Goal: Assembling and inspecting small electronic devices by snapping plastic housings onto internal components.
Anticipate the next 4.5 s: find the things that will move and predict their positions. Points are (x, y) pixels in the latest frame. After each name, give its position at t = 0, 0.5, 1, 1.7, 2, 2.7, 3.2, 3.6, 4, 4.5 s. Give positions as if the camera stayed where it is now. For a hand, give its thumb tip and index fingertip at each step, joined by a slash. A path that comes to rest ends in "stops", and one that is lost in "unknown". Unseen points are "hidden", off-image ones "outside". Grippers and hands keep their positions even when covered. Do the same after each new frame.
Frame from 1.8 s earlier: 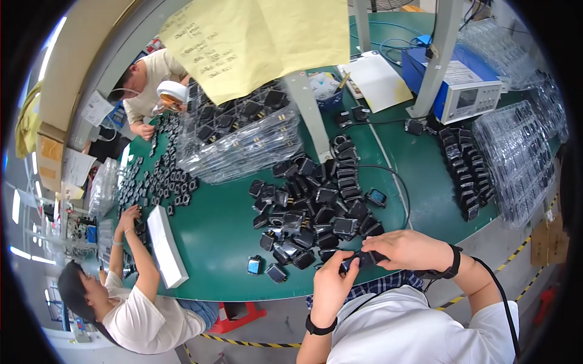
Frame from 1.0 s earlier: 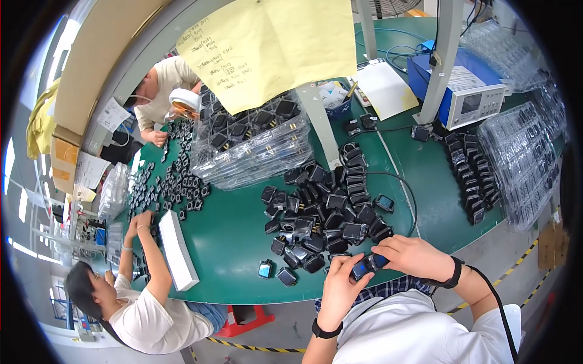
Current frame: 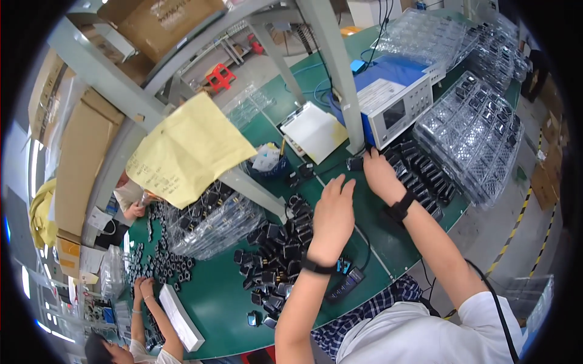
black smartwatch body: (355, 164) (353, 166) (363, 175) (325, 305) (326, 302) (326, 301) (314, 303) stops
black smartwatch body: (370, 153) (369, 193) (371, 207) (348, 276) (343, 285) (334, 292) (334, 292) (344, 289) (342, 292) (333, 287)
left hand: (345, 202)/(348, 180) (352, 174)/(346, 163) (363, 186)/(355, 172) (336, 310)/(324, 294) (338, 306)/(327, 289) (339, 305)/(329, 288) (324, 351)/(325, 346) (270, 303)/(273, 300) (183, 274)/(187, 270) (227, 337)/(234, 332)
right hand: (367, 168)/(366, 161) (378, 199)/(375, 195) (375, 209)/(372, 205) (359, 287)/(344, 272) (358, 290)/(343, 277) (355, 290)/(343, 283) (357, 287)/(341, 278) (367, 288)/(352, 274) (360, 300)/(351, 284) (353, 288)/(337, 272)

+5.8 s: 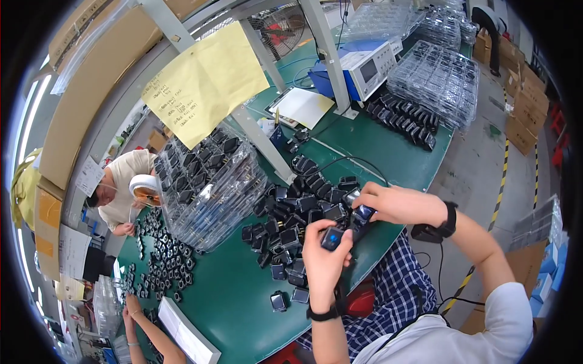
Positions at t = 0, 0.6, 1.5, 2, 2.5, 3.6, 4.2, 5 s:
black smartwatch body: (332, 238) (319, 297) (313, 302) (315, 303) (316, 302) (315, 302) (298, 313) (274, 336)
black smartwatch body: (363, 214) (336, 281) (337, 279) (338, 282) (340, 283) (337, 284) (336, 291) (299, 323)
left hand: (353, 235)/(336, 224) (336, 298)/(304, 281) (327, 312)/(297, 289) (330, 310)/(300, 290) (329, 309)/(301, 290) (328, 307)/(303, 288) (293, 325)/(291, 294) (280, 343)/(258, 330)
right hand: (374, 220)/(362, 208) (341, 296)/(323, 271) (344, 301)/(328, 268) (345, 303)/(326, 270) (348, 305)/(328, 272) (346, 298)/(330, 273) (356, 295)/(325, 275) (316, 335)/(294, 313)

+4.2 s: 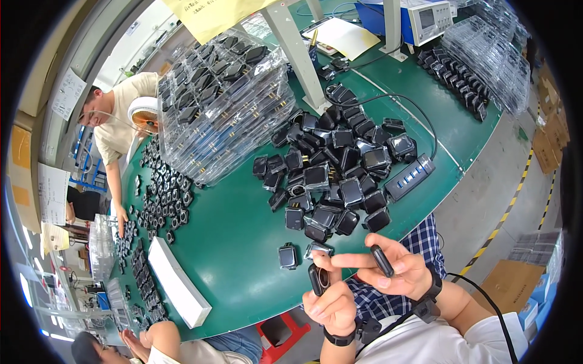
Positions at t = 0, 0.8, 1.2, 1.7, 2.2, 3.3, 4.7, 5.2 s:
black smartwatch body: (318, 279) (276, 298) (239, 288) (230, 288) stops
black smartwatch body: (382, 261) (317, 293) (247, 278) stops
black smartwatch body: (288, 257) (288, 257) (288, 257) (294, 262) (299, 290) (320, 292) (309, 316) (304, 329)
black smartwatch body: (318, 251) (318, 251) (318, 251) (316, 260) (344, 271) (345, 271) (379, 276) (385, 284)
left hand: (307, 293)/(311, 251) (283, 307)/(259, 286) (259, 308)/(250, 291) (304, 263)/(286, 244) (313, 293)/(287, 267) (336, 301)/(303, 265) (294, 315)/(296, 289) (289, 308)/(289, 302)
right hand: (393, 268)/(361, 234) (332, 307)/(308, 275) (266, 292)/(248, 278) (328, 262)/(314, 241) (353, 266)/(340, 249) (363, 273)/(346, 249) (385, 276)/(360, 257) (380, 290)/(353, 270)

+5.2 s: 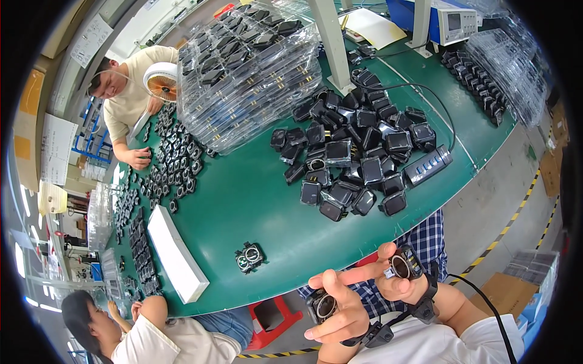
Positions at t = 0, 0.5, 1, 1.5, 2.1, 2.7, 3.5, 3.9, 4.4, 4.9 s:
black smartwatch body: (322, 306) (297, 307) (231, 265) (218, 250) stops
black smartwatch body: (405, 264) (340, 269) (265, 237) (249, 223) stops
black smartwatch body: (311, 193) (311, 193) (311, 193) (311, 193) (303, 238) (320, 273) (327, 271) (328, 270) (327, 280) (326, 315)
black smartwatch body: (332, 210) (332, 210) (332, 210) (336, 217) (342, 225) (353, 243) (360, 241) (364, 238) (373, 256) (393, 299)
left hand: (298, 286)/(304, 277) (269, 317)/(281, 282) (254, 283)/(232, 264) (275, 251)/(251, 225) (317, 238)/(289, 219) (331, 286)/(303, 246) (338, 285)/(311, 244) (340, 277)/(315, 243) (324, 297)/(319, 252) (330, 292)/(323, 287)
right hand: (394, 273)/(370, 249) (373, 262)/(345, 246) (287, 264)/(272, 247) (316, 232)/(307, 201) (344, 231)/(337, 214) (371, 234)/(355, 220) (377, 236)/(364, 218) (378, 231)/(368, 216) (388, 241)/(371, 232) (389, 275)/(373, 274)

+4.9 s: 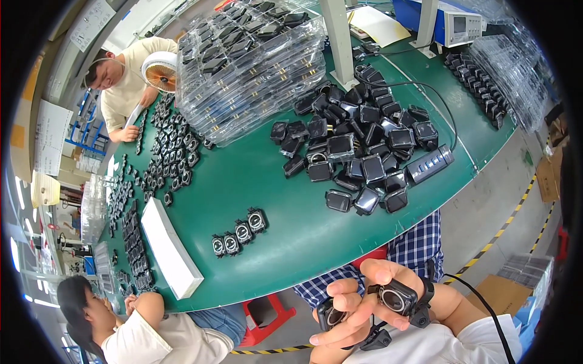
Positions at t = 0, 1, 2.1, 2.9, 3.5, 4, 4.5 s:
black smartwatch body: (330, 314) (321, 300) (239, 256) stops
black smartwatch body: (397, 298) (374, 289) (265, 223) stops
black smartwatch body: (338, 200) (338, 200) (339, 198) (321, 254) (326, 263) stops
black smartwatch body: (366, 201) (366, 201) (363, 201) (357, 239) (363, 254) stops
left hand: (330, 290)/(326, 285) (308, 318)/(323, 261) (339, 217)/(326, 192) (326, 273)/(294, 236) (336, 282)/(302, 242) (335, 282)/(304, 245) (337, 281)/(307, 244)
right hand: (391, 273)/(375, 272) (387, 272)/(371, 259) (364, 212)/(366, 186) (354, 260)/(344, 219) (366, 277)/(351, 232) (367, 278)/(352, 233) (366, 273)/(350, 231)

